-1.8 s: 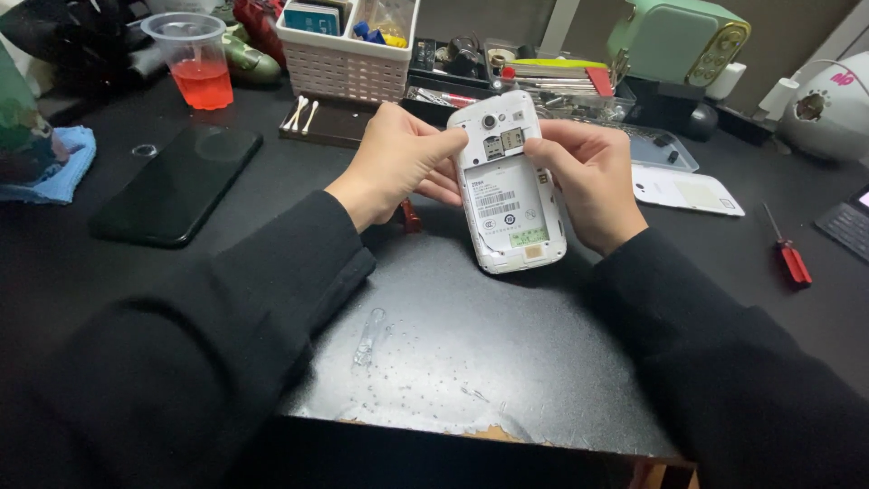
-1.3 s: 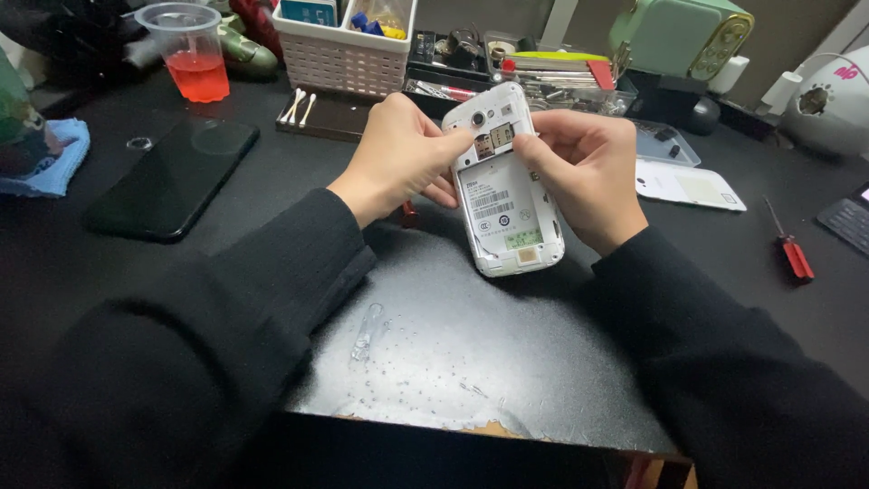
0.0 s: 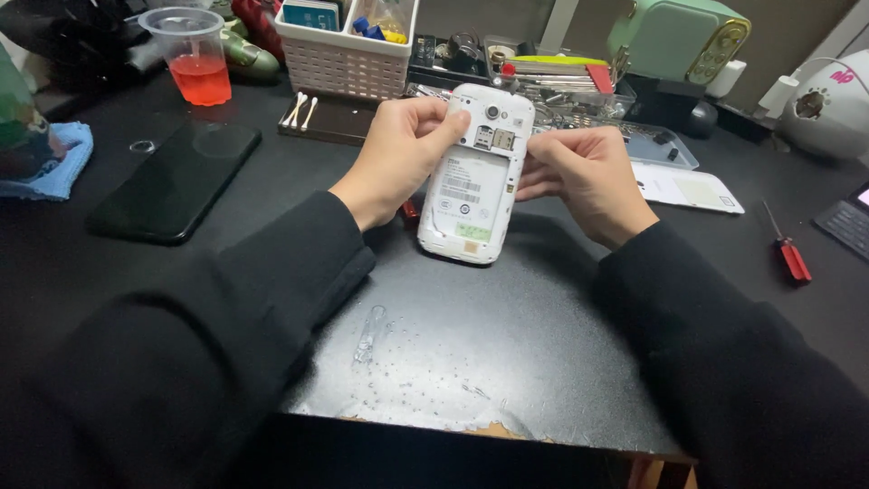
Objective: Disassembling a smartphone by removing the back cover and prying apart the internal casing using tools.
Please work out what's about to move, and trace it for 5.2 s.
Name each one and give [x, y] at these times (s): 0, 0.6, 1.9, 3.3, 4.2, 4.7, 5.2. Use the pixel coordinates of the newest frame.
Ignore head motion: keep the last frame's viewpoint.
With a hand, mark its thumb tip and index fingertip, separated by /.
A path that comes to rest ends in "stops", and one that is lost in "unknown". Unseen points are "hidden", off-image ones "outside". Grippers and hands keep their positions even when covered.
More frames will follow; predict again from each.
white smartphone: [475, 174] [468, 176] [471, 160] [495, 151] [441, 118] [443, 132] [430, 125]
left hand: [470, 112]/[478, 125] [465, 110]/[472, 128] [460, 100]/[479, 117] [485, 92]/[499, 110] [403, 65]/[398, 73] [415, 71]/[407, 78] [389, 74]/[383, 88]
right hand: [526, 144]/[511, 148] [532, 136]/[536, 114] [519, 127]/[508, 126] [507, 114]/[487, 108] [493, 167]/[472, 150] [485, 188]/[487, 184] [483, 190]/[462, 161]

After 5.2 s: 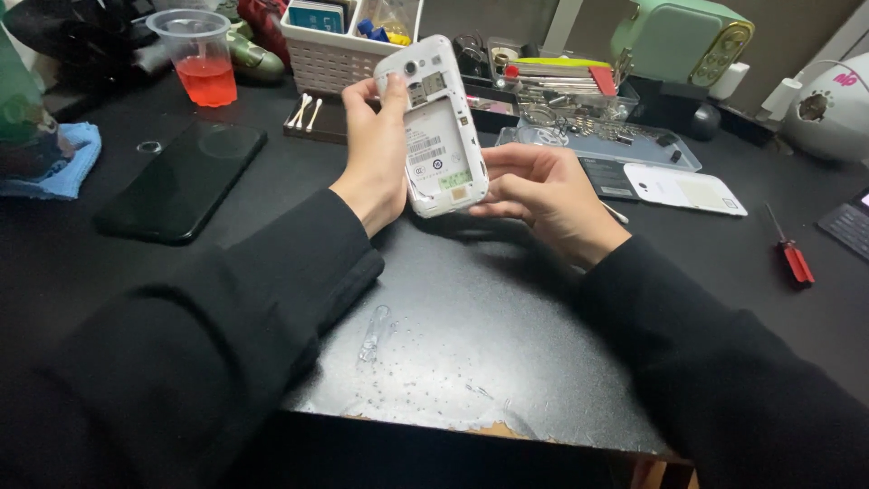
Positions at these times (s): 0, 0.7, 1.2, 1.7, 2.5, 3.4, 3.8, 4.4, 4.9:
white smartphone: [434, 128] [448, 124] [449, 128] [469, 111] [478, 138] [476, 127] [475, 105] [502, 132] [507, 149]
left hand: [394, 77]/[387, 90] [487, 149]/[389, 45] [488, 149]/[400, 67] [491, 186]/[470, 168] [499, 172]/[480, 124] [503, 198]/[487, 177] [507, 139]/[474, 133] [523, 166]/[503, 170] [513, 198]/[488, 192]
right hand: [486, 192]/[466, 163] [491, 192]/[464, 153] [492, 187]/[471, 149] [502, 176]/[498, 132] [513, 160]/[504, 137] [505, 158]/[492, 144] [500, 163]/[493, 133] [516, 171]/[513, 156] [522, 184]/[508, 152]

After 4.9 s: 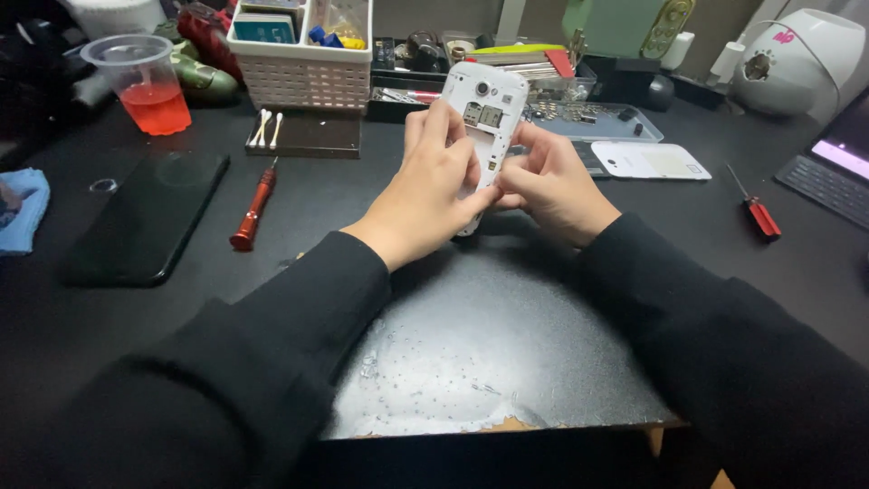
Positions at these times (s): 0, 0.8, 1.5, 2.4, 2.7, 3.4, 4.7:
white smartphone: [478, 143] [468, 148] [467, 142] [464, 130] [464, 128] [466, 125] [463, 134]
left hand: [491, 191]/[466, 188] [481, 199]/[456, 154] [465, 194]/[454, 150] [458, 179]/[450, 134] [453, 181]/[452, 133] [450, 178]/[460, 144] [440, 189]/[463, 134]
right hand: [498, 176]/[480, 146] [488, 170]/[469, 149] [509, 143]/[502, 161] [499, 134]/[497, 136] [497, 138]/[492, 142] [492, 138]/[491, 142] [516, 110]/[515, 87]

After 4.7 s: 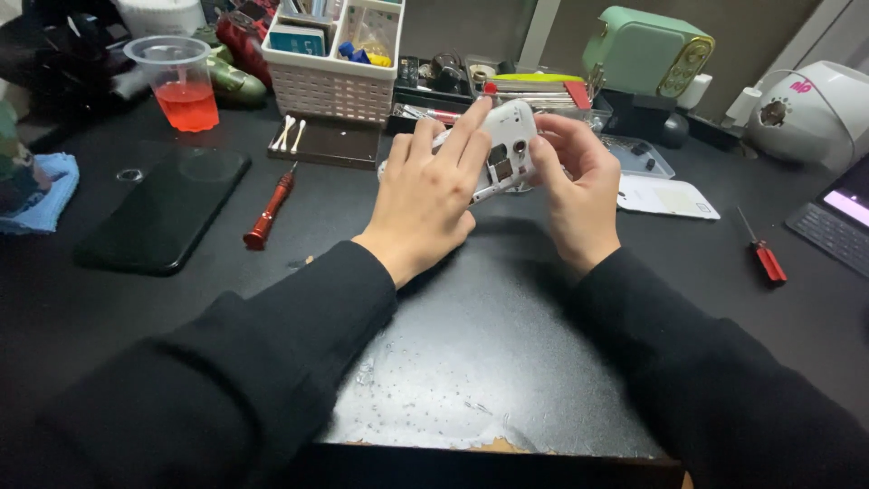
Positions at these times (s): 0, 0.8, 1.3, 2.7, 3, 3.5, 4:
white smartphone: [475, 155] [462, 117] [460, 110] [418, 220] [427, 251] [437, 257] [438, 254]
red metal precision screwdriver: [272, 205] [272, 205] [257, 203] [548, 152] [519, 165] [504, 166] [476, 225]
left hand: [449, 206]/[476, 155] [439, 125]/[480, 121] [411, 125]/[467, 122] [452, 242]/[423, 198] [473, 252]/[429, 201] [486, 252]/[427, 213] [480, 252]/[420, 212]
right hand: [529, 137]/[529, 114] [511, 171]/[487, 163] [476, 180]/[457, 173] [544, 147]/[546, 143] [510, 163]/[515, 153] [495, 166]/[499, 159] [461, 224]/[468, 216]

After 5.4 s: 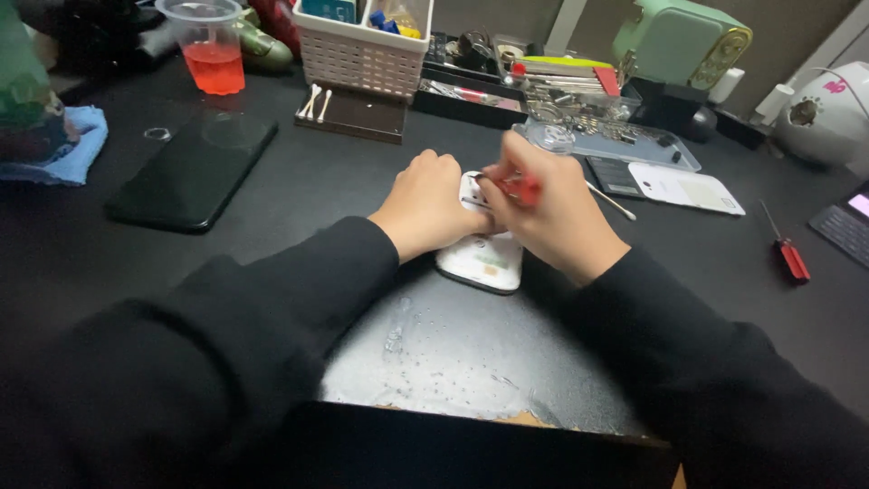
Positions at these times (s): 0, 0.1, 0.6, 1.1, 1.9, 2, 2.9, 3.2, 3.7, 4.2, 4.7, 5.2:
white smartphone: [482, 234] [493, 227] [500, 224] [504, 223] [480, 215] [480, 215] [481, 226] [484, 222] [480, 220] stops
red metal precision screwdriver: [511, 186] [513, 197] [501, 196] [555, 162] [545, 195] stops
small screwdriver with red plastic handle: [789, 251] [789, 251] [789, 251] [789, 251] [789, 251] [770, 246] [598, 194] [532, 224] [530, 229] [528, 230] [515, 231] [529, 228]
left hand: [501, 225]/[450, 190] [505, 228]/[455, 197] [498, 217]/[457, 201] [472, 186]/[467, 169] [462, 177]/[455, 170] [467, 187]/[461, 163] [466, 200]/[427, 188] [466, 198]/[442, 185] [449, 187]/[438, 192] [454, 189]/[438, 193] [468, 197]/[440, 184] [434, 219]/[441, 179]
right hand: [482, 188]/[499, 178] [488, 196]/[506, 189] [491, 198]/[502, 192] [531, 156]/[538, 154] [699, 165]/[705, 157] [752, 180]/[766, 176] [579, 189]/[555, 177] [532, 230]/[514, 218] [530, 233]/[519, 228] [529, 234]/[510, 224] [526, 241]/[520, 234] [521, 229]/[516, 229]

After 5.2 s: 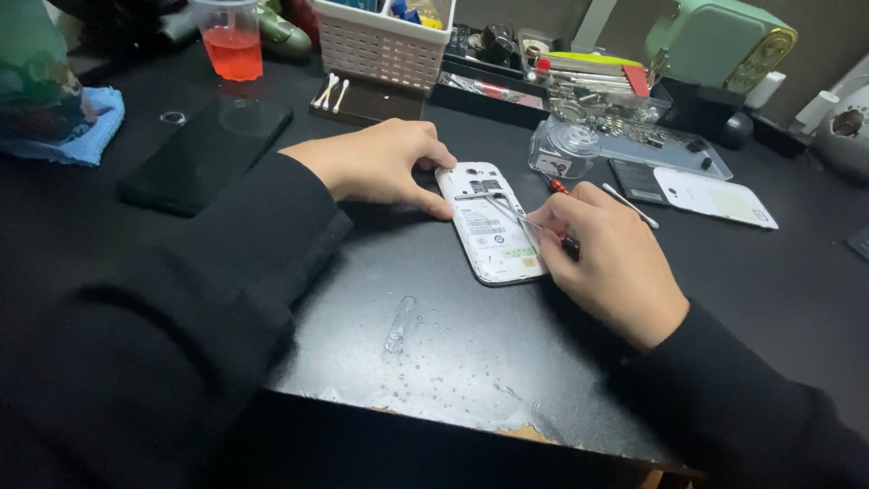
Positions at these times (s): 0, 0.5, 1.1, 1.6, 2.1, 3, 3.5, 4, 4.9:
white smartphone: [492, 223] [493, 222] [492, 224] [491, 225] [496, 215] [479, 147] [474, 149] [461, 133] [487, 126]
small screwdriver with red plastic handle: [546, 232] [540, 225] [533, 216] [530, 217] [534, 212] [523, 154] [517, 150] [519, 160] [549, 171]
left hand: [447, 218]/[457, 176] [458, 214]/[453, 174] [457, 216]/[453, 170] [456, 215]/[455, 167] [458, 201]/[458, 151] [459, 78]/[522, 100] [460, 78]/[500, 105] [435, 62]/[467, 100] [483, 98]/[471, 48]
right hand: [537, 233]/[532, 232] [544, 228]/[533, 219] [541, 218]/[530, 213] [536, 217]/[526, 212] [541, 213]/[532, 206] [525, 160]/[515, 140] [527, 163]/[511, 144] [524, 179]/[510, 156] [510, 197]/[521, 185]

